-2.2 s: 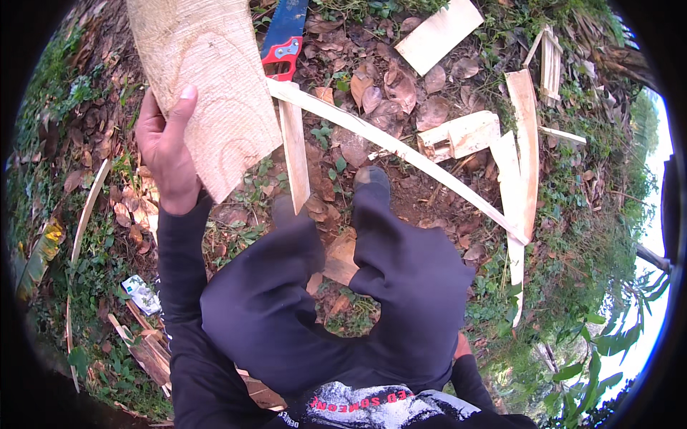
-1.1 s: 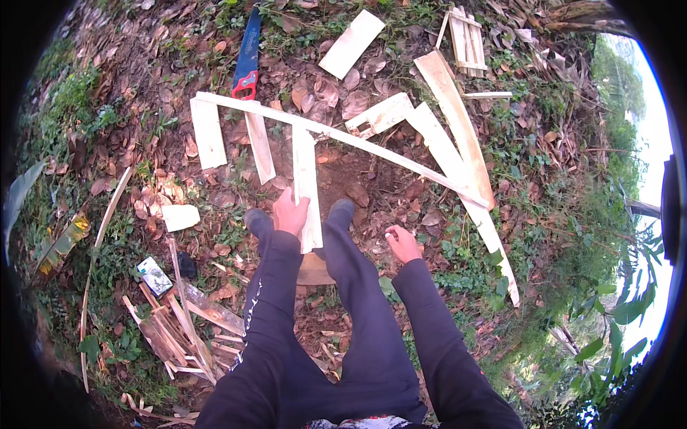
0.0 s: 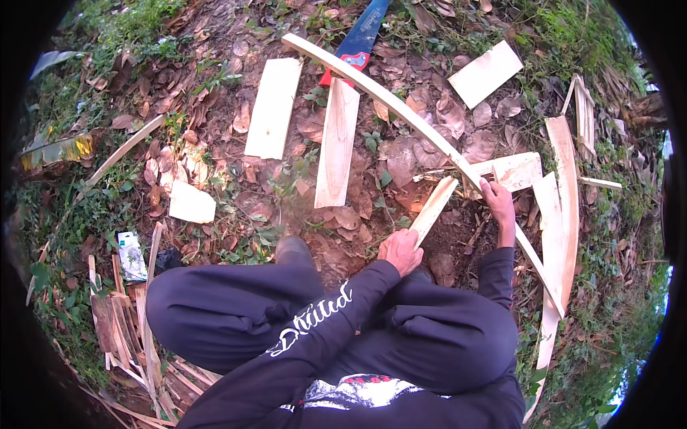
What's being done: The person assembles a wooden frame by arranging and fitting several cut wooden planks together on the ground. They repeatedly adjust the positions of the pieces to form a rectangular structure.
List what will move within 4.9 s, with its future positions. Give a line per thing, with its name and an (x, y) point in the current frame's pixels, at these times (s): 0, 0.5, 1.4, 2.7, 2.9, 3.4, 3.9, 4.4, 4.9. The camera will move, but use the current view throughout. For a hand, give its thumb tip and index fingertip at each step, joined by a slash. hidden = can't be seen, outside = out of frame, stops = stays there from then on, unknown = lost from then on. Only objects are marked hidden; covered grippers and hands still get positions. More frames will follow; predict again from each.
wide pale plank with a rough end: (430, 212) (451, 199) (445, 208) (463, 204) (464, 206) (458, 223) stops
long narrow wooden strip: (451, 152) (449, 161) (442, 166) (457, 135) stops
pinkish wood-grain plank: (337, 144) (337, 144) (337, 144) (337, 144) (337, 144) (337, 144) (332, 147) (347, 148) (375, 127)
thick wooden block with a slot: (507, 172) (507, 172) (499, 171) (519, 142) stops
left hand: (418, 249)/(412, 241) (442, 229)/(436, 221) (434, 237)/(429, 229) (453, 228)/(450, 216) (454, 230)/(448, 220) (340, 152)/(321, 148) (320, 163)/(293, 152) (319, 148)/(310, 141) (339, 130)/(333, 127)
right hand: (482, 181)/(490, 194) (479, 189)/(486, 196) (498, 197)/(491, 157) (494, 173)/(499, 165) (485, 183)/(493, 163) (487, 179)/(493, 163) (487, 178)/(494, 161) (485, 176)/(493, 165) (487, 177)/(495, 167)

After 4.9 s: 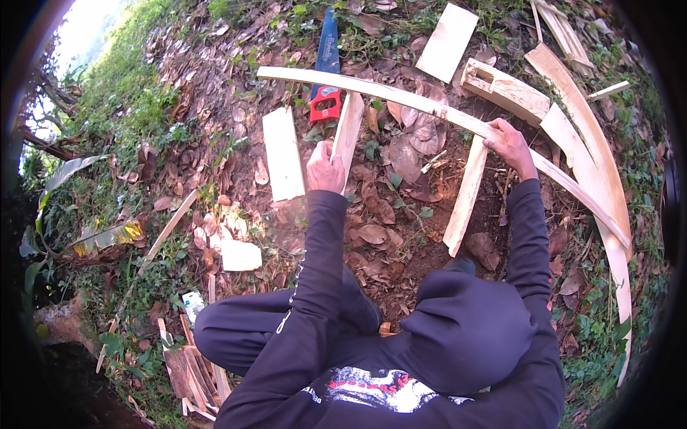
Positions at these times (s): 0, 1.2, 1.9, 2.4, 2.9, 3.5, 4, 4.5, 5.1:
long narrow wooden strip: (440, 110) (440, 110) (441, 110) (441, 110) (440, 111) (468, 157) (466, 172) (460, 184) (492, 190)
pinkish wood-grain plank: (347, 139) (355, 138) (354, 138) (350, 138) (344, 141) (341, 137) (337, 128) (332, 132) (331, 124)
left hand: (335, 154)/(329, 154) (348, 154)/(340, 148) (349, 150)/(340, 143) (342, 150)/(333, 142) (340, 148)/(332, 142) (347, 149)/(340, 148) (342, 136)/(336, 135) (344, 145)/(337, 134) (346, 138)/(338, 128)
right hand: (486, 141)/(491, 127) (485, 138)/(490, 127) (492, 137)/(505, 122) (513, 185)/(524, 178) (544, 177)/(552, 159) (532, 234)/(544, 223) (514, 276)/(525, 266) (470, 206)/(482, 186) (505, 226)/(513, 205)

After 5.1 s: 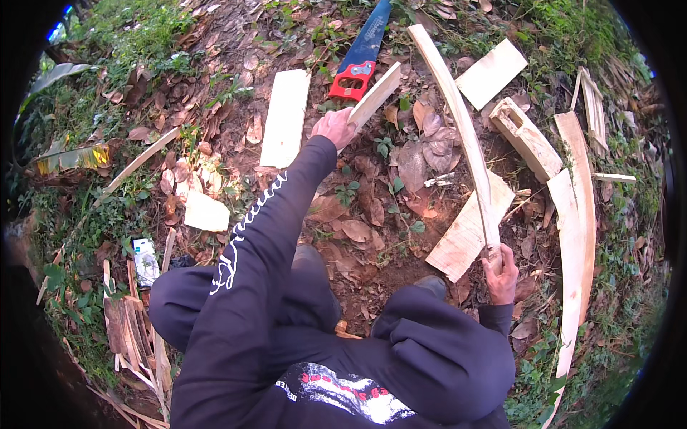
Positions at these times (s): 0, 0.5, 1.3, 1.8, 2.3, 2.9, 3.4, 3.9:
long narrow wooden strip: (489, 225) (474, 234) (471, 236) (469, 233) (469, 230) (465, 213) (471, 210) (465, 213)
pinkish wood-grain plank: (365, 107) (360, 114) (359, 117) (366, 106) (369, 110) (385, 87) (387, 92) (386, 86)
left hand: (356, 124)/(350, 111) (351, 129)/(349, 119) (355, 129)/(347, 126) (367, 106)/(352, 88) (386, 90)/(387, 51) (384, 83)/(388, 71) (388, 88)/(377, 56) (390, 89)/(374, 60)
right hand: (487, 261)/(500, 244) (474, 267)/(483, 253) (471, 270)/(481, 257) (467, 259)/(476, 247) (466, 259)/(478, 246) (462, 236)/(473, 216) (468, 232)/(478, 210) (457, 236)/(473, 216)

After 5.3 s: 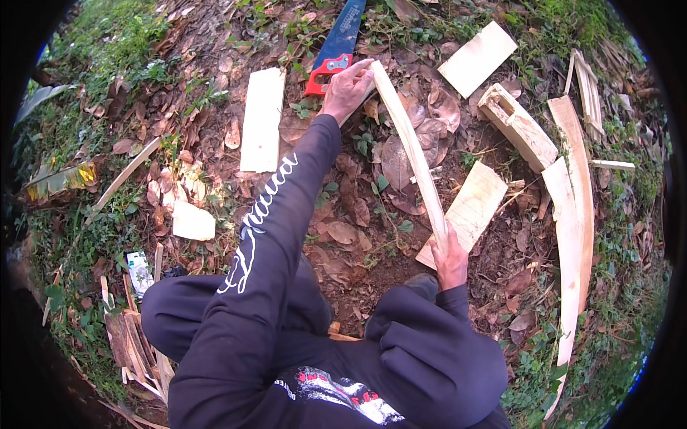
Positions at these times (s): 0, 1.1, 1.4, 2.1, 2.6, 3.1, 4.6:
long narrow wooden strip: (437, 220) (437, 216) (462, 214) (447, 219) (457, 224) (453, 231) (458, 223)
pinkish wood-grain plank: (367, 82) (368, 76) (375, 81) (374, 80) (380, 79) (381, 79) (287, 144)
left hand: (373, 74)/(372, 60) (373, 81)/(372, 65) (378, 85)/(378, 72) (377, 83)/(379, 70) (374, 87)/(382, 73) (373, 90)/(381, 78) (369, 95)/(376, 81)
right hand: (434, 241)/(450, 220) (435, 235)/(444, 223) (457, 231)/(466, 223) (443, 238)/(452, 232) (452, 247)/(461, 236) (449, 257)/(460, 246) (458, 248)/(468, 222)

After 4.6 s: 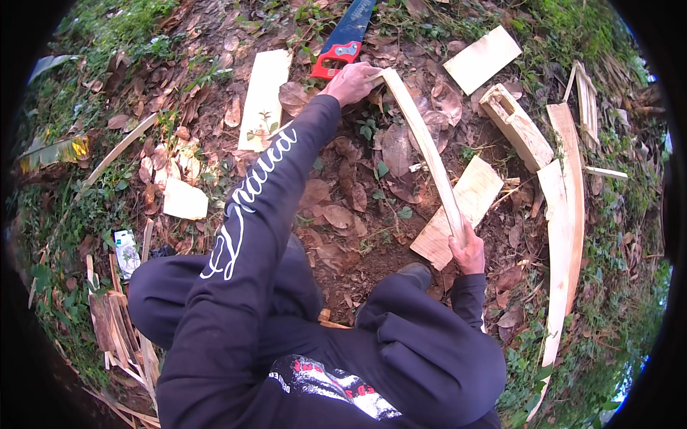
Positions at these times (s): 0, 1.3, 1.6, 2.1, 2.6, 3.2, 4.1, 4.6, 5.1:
left hand: (373, 82)/(381, 70) (374, 83)/(383, 70) (374, 83)/(383, 69) (372, 83)/(382, 69) (380, 85)/(381, 69) (384, 80)/(379, 71) (387, 85)/(379, 70) stops

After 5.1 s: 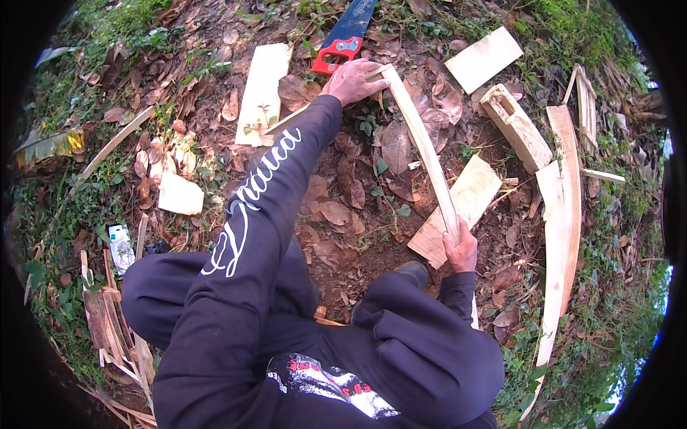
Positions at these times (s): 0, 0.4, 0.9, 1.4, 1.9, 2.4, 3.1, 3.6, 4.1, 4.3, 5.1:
left hand: (389, 83)/(380, 67) (389, 84)/(380, 67) (389, 84)/(381, 67) (383, 73)/(381, 66) (383, 73)/(383, 65) (385, 75)/(382, 65) (384, 83)/(379, 65) (385, 74)/(377, 64) (382, 66)/(376, 66) (381, 63)/(373, 67) (381, 60)/(368, 73)
right hand: (447, 234)/(457, 214) (444, 229)/(456, 216) (433, 229)/(443, 222) (441, 230)/(454, 226) (442, 229)/(453, 226) (443, 229)/(455, 224) stops

